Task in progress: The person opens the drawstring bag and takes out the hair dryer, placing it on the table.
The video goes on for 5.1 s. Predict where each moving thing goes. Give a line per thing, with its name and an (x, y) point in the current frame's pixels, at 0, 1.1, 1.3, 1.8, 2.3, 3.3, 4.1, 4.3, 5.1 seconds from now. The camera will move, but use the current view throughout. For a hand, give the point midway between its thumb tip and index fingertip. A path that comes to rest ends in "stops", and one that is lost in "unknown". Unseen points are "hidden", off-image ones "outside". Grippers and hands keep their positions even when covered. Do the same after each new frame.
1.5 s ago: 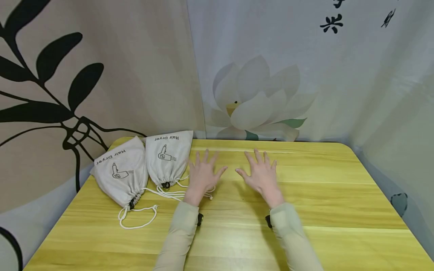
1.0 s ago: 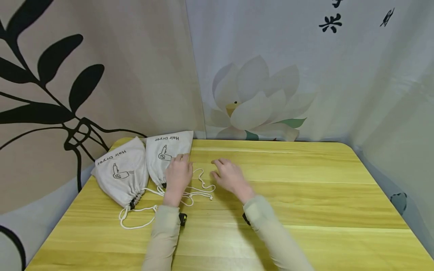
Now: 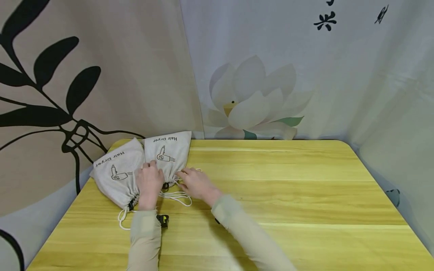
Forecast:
beige drawstring hair dryer bag: (169, 154) (176, 156) (179, 156) (188, 157) (200, 158) (221, 158) (236, 158) (239, 158) (240, 158)
white hair dryer with black cord: (166, 185) (180, 186) (183, 187) (193, 188) (205, 188) (226, 189) (241, 189) (244, 189) (245, 188)
left hand: (154, 165) (167, 168) (171, 168) (181, 169) (193, 168) (215, 170) (230, 170) (233, 174) (235, 183)
right hand: (174, 179) (183, 180) (186, 180) (196, 181) (208, 182) (228, 182) (243, 184) stops

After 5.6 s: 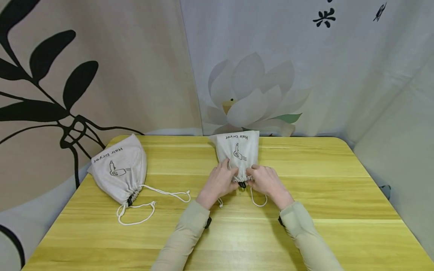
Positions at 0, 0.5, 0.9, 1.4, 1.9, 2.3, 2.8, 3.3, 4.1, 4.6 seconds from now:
white hair dryer with black cord: (243, 184) (241, 183) (241, 181) (241, 177) (240, 176) (240, 175) (239, 175) (238, 174) (236, 174) (234, 177)
left hand: (232, 180) (230, 178) (230, 176) (230, 172) (230, 171) (229, 171) (228, 171) (227, 170) (224, 171) (222, 175)
right hand: (244, 179) (244, 178) (245, 176) (244, 172) (244, 171) (245, 171) (247, 171) (249, 170) (253, 169) (250, 172)

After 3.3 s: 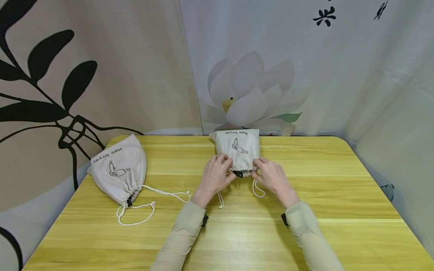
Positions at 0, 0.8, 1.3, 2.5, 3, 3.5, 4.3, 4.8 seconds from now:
left hand: (227, 170) (224, 171) (222, 175) (221, 171) (221, 171) (221, 171) (219, 169) (217, 168)
right hand: (249, 169) (253, 169) (250, 172) (252, 171) (253, 170) (255, 170) (258, 170) (260, 170)

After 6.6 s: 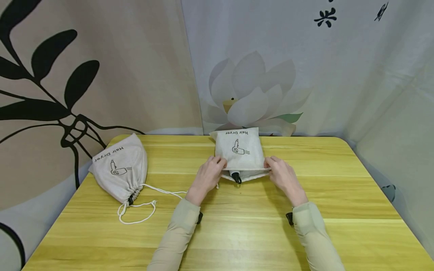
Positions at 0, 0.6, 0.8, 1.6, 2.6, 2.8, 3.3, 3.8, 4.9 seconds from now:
white hair dryer with black cord: (235, 175) (235, 175) (235, 175) (234, 171) (235, 171) (236, 172) (243, 176) (242, 176) (246, 177)
left hand: (219, 169) (220, 169) (222, 169) (224, 164) (224, 166) (225, 167) (222, 161) (211, 142) (209, 143)
right hand: (266, 170) (264, 171) (260, 172) (233, 174) (232, 174) (234, 176) (240, 179) (237, 177) (240, 181)

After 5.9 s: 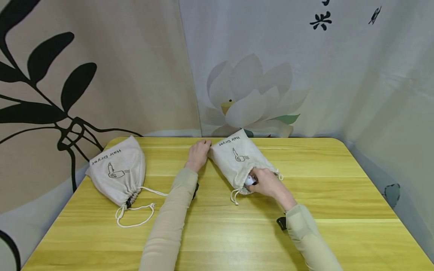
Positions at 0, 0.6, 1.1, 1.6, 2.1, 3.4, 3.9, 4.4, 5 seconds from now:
white hair dryer with black cord: (250, 180) (253, 181) (256, 181) (260, 180) (264, 181) stops
left hand: (204, 147) (204, 147) (205, 148) (204, 148) (204, 150) (212, 152) (218, 155) stops
right hand: (245, 184) (249, 183) (253, 183) (257, 183) (261, 184) (258, 178) (259, 180) (258, 179) (262, 180)

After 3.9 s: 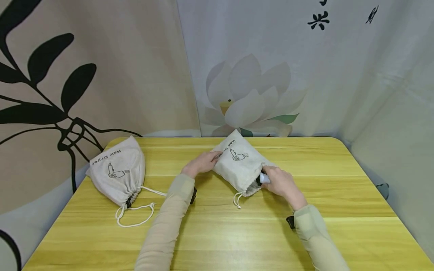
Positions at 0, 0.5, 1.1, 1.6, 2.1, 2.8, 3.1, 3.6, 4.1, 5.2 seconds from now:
right hand: (258, 179) (258, 178) (262, 179) (266, 180) (270, 180) (264, 179) (262, 179) (263, 178) (266, 178) (270, 179)

